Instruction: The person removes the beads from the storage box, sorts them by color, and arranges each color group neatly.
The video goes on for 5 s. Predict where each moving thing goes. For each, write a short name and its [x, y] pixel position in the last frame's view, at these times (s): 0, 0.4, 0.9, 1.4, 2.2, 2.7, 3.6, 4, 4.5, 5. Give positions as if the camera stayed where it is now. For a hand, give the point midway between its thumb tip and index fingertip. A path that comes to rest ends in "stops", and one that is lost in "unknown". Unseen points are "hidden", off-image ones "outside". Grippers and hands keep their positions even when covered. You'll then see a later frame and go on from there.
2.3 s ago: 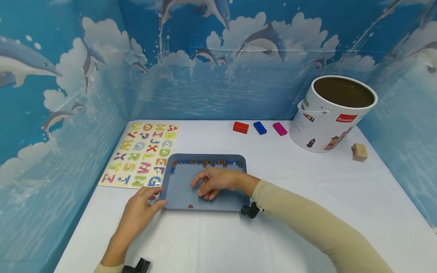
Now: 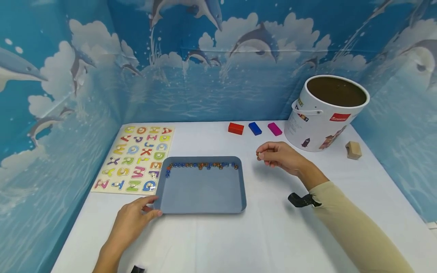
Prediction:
orange glass bead: [258, 158] [260, 164] stops
orange glass bead: [200, 168] [200, 168] [200, 168] [200, 168] [200, 168] [200, 168] [197, 168] [196, 169] [235, 157] [269, 163]
right hand: [263, 154] [266, 163] [265, 168] [265, 168] [263, 156] [213, 164] [206, 169] [203, 169] [241, 157] [276, 162]

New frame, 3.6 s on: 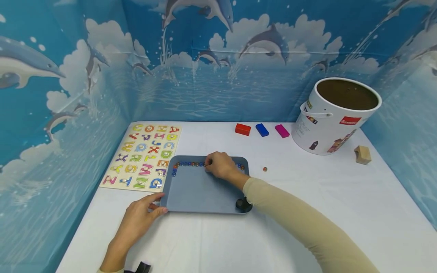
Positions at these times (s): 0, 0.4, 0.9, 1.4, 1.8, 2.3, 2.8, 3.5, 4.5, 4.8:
orange glass bead: [204, 168] [203, 168] [242, 158] [276, 165] [273, 169] stops
blue glass bead: [173, 174] [173, 174] [173, 174] [173, 174] [173, 174] [173, 174] [173, 174] hidden hidden [187, 171]
right hand: [212, 169] [209, 169] [248, 158] [283, 164] [279, 169] [279, 170] [279, 170] [213, 160] [180, 180] [194, 172]

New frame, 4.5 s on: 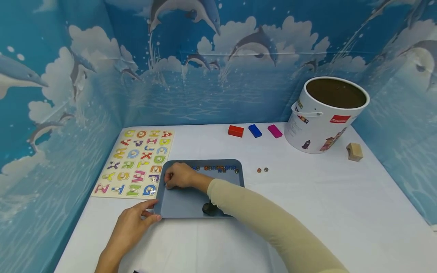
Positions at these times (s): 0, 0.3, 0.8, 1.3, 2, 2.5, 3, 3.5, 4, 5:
blue glass bead: hidden [179, 175] [260, 175] [261, 191] stops
blue glass bead: [168, 177] [168, 177] [168, 177] [168, 177] [168, 177] [168, 177] [174, 176] [181, 176] [189, 176] [271, 190]
right hand: [173, 185] [187, 177] [265, 176] [268, 192] [268, 193] [231, 164] [176, 179] [175, 181] [196, 178] [277, 191]

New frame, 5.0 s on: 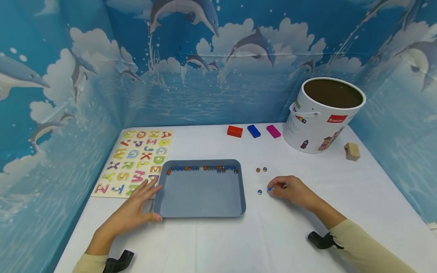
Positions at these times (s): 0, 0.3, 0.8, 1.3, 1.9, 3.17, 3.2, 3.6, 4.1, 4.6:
orange glass bead: hidden hidden hidden hidden hidden hidden hidden [210, 172] [277, 169] [278, 182]
right hand: [275, 190] [274, 190] [274, 191] [274, 192] [225, 163] [175, 179] [175, 179] [216, 174] [282, 169] [283, 181]

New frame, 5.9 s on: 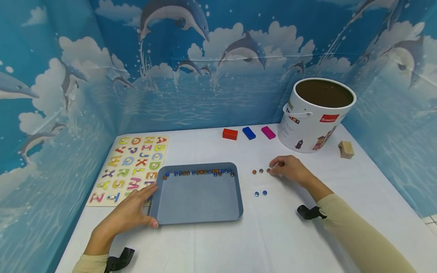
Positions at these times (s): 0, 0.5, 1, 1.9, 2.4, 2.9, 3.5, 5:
orange glass bead: [165, 177] [165, 177] [166, 178] [168, 180] [266, 166] [277, 169] stops
right hand: [276, 168] [231, 162] [173, 179] [176, 182] [270, 165] [284, 169] [281, 170] [171, 181]

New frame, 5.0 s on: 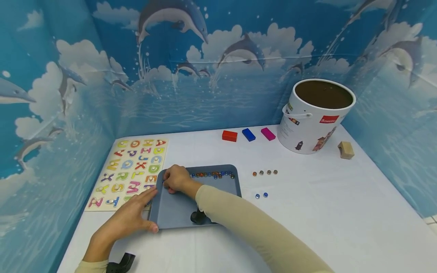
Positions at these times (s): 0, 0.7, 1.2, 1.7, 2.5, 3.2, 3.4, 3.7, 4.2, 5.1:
blue glass bead: hidden [189, 188] [272, 186] [274, 193] stops
right hand: [171, 184] [195, 188] [276, 185] [279, 193] [280, 194] [233, 168] [197, 174] [179, 177] [174, 183] [170, 185]

